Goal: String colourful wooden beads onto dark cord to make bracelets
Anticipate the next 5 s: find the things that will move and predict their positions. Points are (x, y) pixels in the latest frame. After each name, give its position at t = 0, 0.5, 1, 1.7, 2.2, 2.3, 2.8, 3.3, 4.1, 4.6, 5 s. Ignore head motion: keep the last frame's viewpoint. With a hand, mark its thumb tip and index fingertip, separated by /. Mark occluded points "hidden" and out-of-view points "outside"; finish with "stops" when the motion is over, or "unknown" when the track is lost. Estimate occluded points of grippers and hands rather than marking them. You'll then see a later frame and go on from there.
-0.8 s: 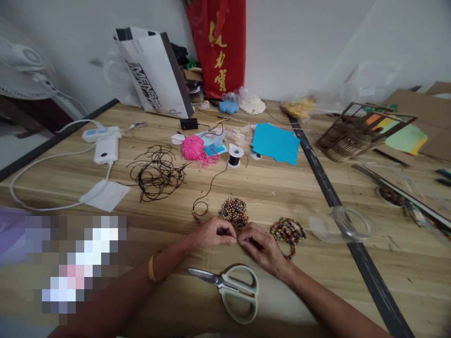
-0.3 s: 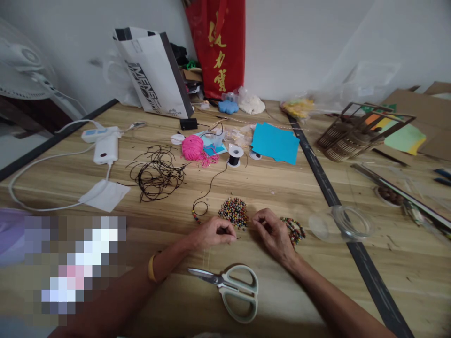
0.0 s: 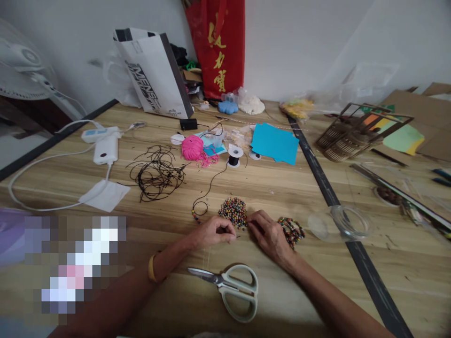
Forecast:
small wooden bead: hidden hidden (245, 226) (238, 236) (238, 236) (238, 236) (238, 236) (239, 236) hidden hidden hidden
right hand: (251, 224)/(247, 225) (249, 224)/(246, 226) (250, 231)/(244, 229) (241, 237)/(240, 238) (240, 238)/(239, 239) (240, 238)/(239, 240) (240, 239)/(238, 241) (239, 239)/(238, 241) (242, 241)/(237, 238) (242, 242)/(238, 239) (252, 223)/(248, 222)

